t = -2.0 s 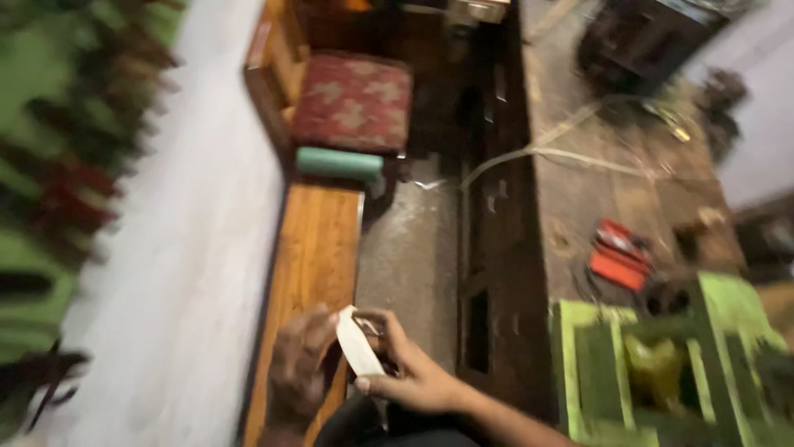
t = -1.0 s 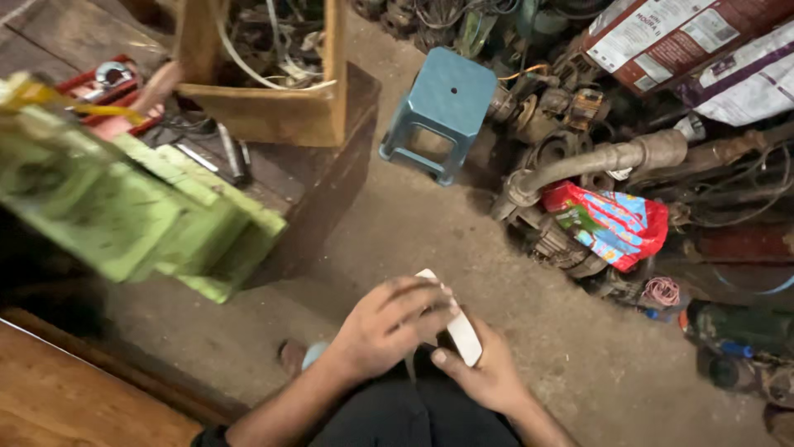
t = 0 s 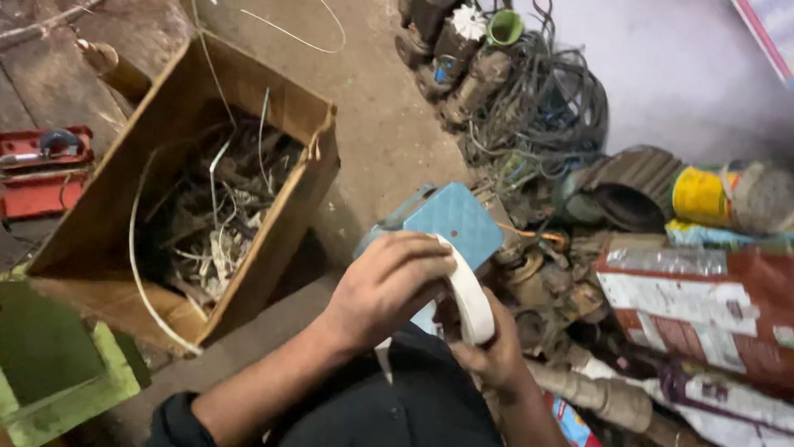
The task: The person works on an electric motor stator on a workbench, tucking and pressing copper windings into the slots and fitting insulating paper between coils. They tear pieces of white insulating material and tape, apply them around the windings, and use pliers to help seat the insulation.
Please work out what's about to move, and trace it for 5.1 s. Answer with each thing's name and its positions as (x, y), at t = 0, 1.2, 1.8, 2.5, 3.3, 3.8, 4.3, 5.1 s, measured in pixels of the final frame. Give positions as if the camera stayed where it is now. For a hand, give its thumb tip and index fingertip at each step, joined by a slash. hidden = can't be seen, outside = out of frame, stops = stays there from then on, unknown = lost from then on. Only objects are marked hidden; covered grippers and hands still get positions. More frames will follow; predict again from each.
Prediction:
white tape roll: (462, 293) outside outside outside outside outside outside outside
left hand: (437, 289)/(442, 266) outside outside outside outside outside outside outside
right hand: (456, 343)/(453, 302) outside outside outside outside outside outside outside

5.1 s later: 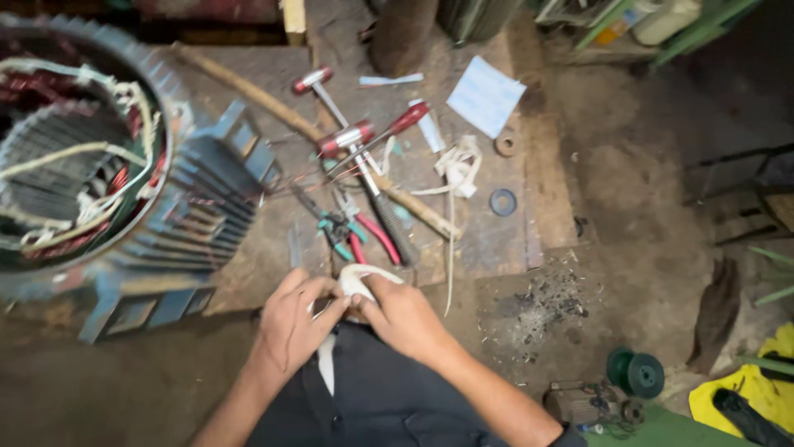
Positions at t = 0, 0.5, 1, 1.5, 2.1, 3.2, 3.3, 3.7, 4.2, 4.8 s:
white tape roll: (367, 284) (352, 288) (430, 208) (413, 196) stops
strip of white tape: hidden hidden (296, 305) (296, 322) (287, 321) (125, 399) (108, 404) (228, 380) (116, 253) (90, 235)
left hand: (345, 300)/(337, 291) (347, 305)/(344, 296) (308, 304)/(316, 289) (267, 337)/(291, 305) (242, 335)/(225, 317) (65, 379)/(40, 395) (21, 387)/outside (113, 307)/(130, 282) outside (1, 193)/(28, 176)
right hand: (357, 298)/(361, 281) (360, 292)/(365, 284) (442, 219)/(442, 212) (327, 316)/(311, 283) (348, 306)/(352, 301) (116, 375)/(106, 346) (114, 383)/(109, 343) (225, 366)/(249, 313) (87, 216)/(110, 230) (82, 201)/(108, 218)

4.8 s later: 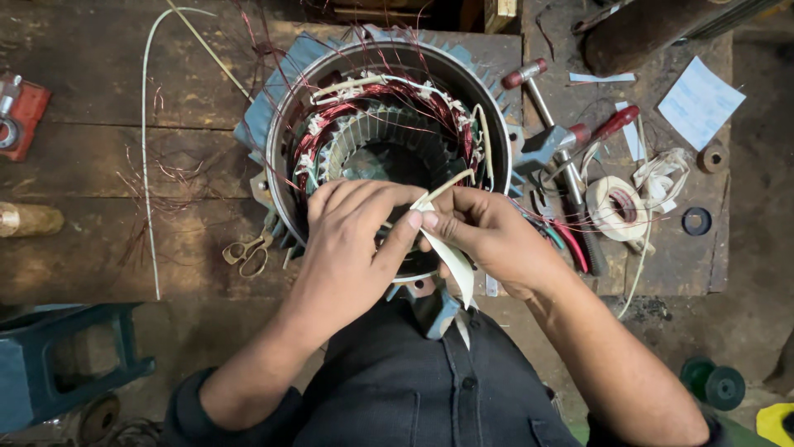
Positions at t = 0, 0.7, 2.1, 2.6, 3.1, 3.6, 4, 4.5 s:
strip of white tape: (449, 252) (454, 240) (441, 185) (418, 188) (442, 226) (424, 201) (424, 219) (440, 207)
left hand: (415, 216)/(416, 197) (408, 223)/(411, 207) (410, 232)/(415, 214) (432, 226)/(426, 210) (410, 212)/(418, 206) (433, 236)/(420, 221) (441, 220)/(425, 203) (420, 207)/(422, 205)
right hand: (425, 215)/(423, 226) (442, 224)/(437, 209) (446, 184)/(436, 172) (444, 185)/(430, 130) (456, 222)/(446, 203) (423, 185)/(420, 179) (477, 210)/(454, 149) (464, 215)/(466, 198)

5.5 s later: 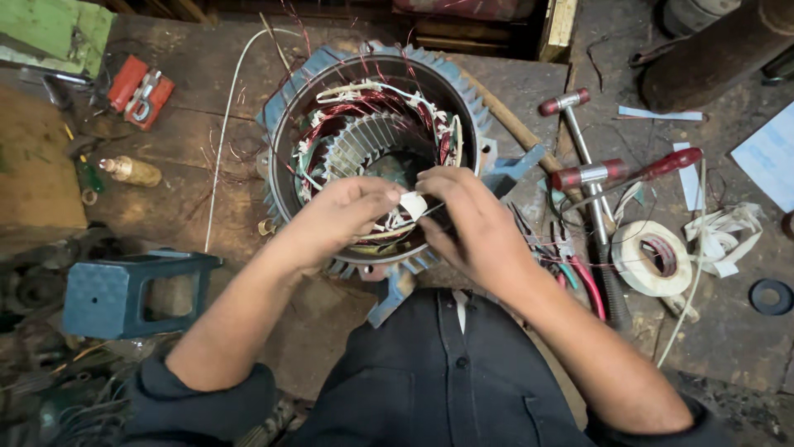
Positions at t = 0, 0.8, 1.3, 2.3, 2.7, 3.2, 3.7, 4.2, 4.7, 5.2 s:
strip of white tape: (413, 205) (407, 201) (408, 203) (380, 204) (365, 226) (412, 211) (421, 193) stops
left hand: (391, 201)/(408, 211) (404, 216)/(403, 194) (410, 198)/(413, 204) (341, 243)/(347, 215) (326, 235)/(334, 228) (338, 247)/(358, 227) (361, 241)/(356, 199) (377, 242)/(368, 230) (373, 233)/(367, 221) (306, 253)/(260, 229)
right hand: (425, 223)/(426, 184) (410, 189)/(413, 178) (417, 216)/(418, 194) (434, 207)/(415, 197) (421, 239)/(386, 223) (466, 198)/(423, 196) (467, 175)/(440, 155) (478, 174)/(443, 172) (524, 138)/(521, 126) (549, 138)/(545, 157)

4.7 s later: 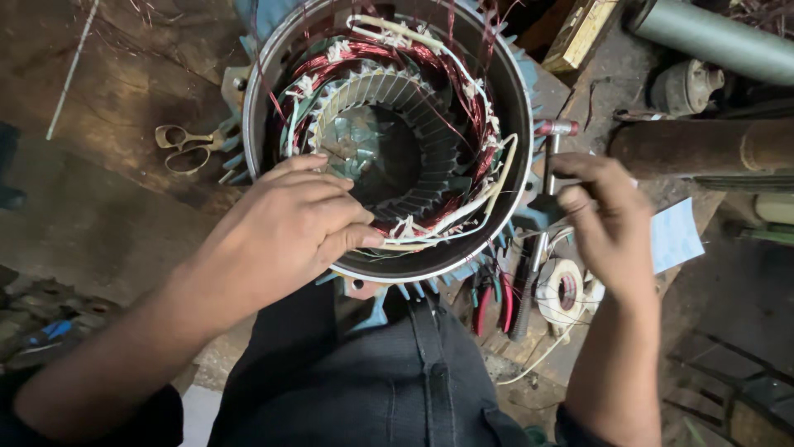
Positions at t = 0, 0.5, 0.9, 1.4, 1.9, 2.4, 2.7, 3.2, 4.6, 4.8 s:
strip of white tape: (457, 216) (457, 216) (441, 224) (350, 215) (308, 183) (308, 183) (308, 183) hidden hidden hidden
left hand: (375, 241)/(364, 217) (282, 248)/(214, 193) (244, 187)/(225, 118) (257, 13)/outside outside (228, 236)/(223, 217) (193, 230)/(198, 205) (312, 212)/(303, 183) (294, 203)/(301, 215) (298, 204)/(306, 221)
right hand: (560, 186)/(558, 167) (561, 180)/(543, 192) (544, 203)/(540, 224) (396, 324)/(412, 306) (274, 385)/(320, 314) (385, 364)/(391, 338) (416, 391)/(420, 366) (445, 400)/(448, 375) (321, 339)/(334, 318) (345, 335)/(362, 314)

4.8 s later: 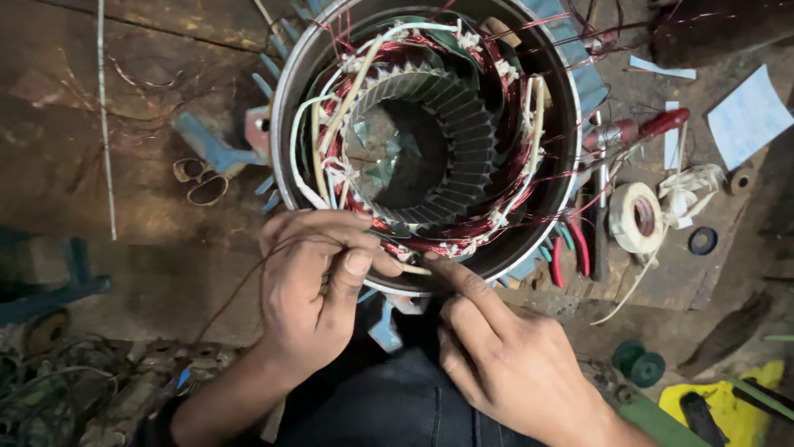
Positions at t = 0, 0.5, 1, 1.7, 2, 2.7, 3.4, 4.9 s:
left hand: (366, 247)/(377, 258) (370, 249)/(382, 258) (367, 248)/(375, 257) (369, 247)/(377, 254) (367, 242)/(375, 253) (369, 257)/(373, 256) (448, 436)/(434, 398) (387, 278)/(373, 249)
right hand: (444, 344)/(454, 322) (476, 320)/(487, 300) (496, 298)/(510, 280) (570, 254)/(581, 246) (567, 235)/(593, 194) (552, 248)/(558, 223) (438, 366)/(410, 316) (508, 296)/(487, 278)

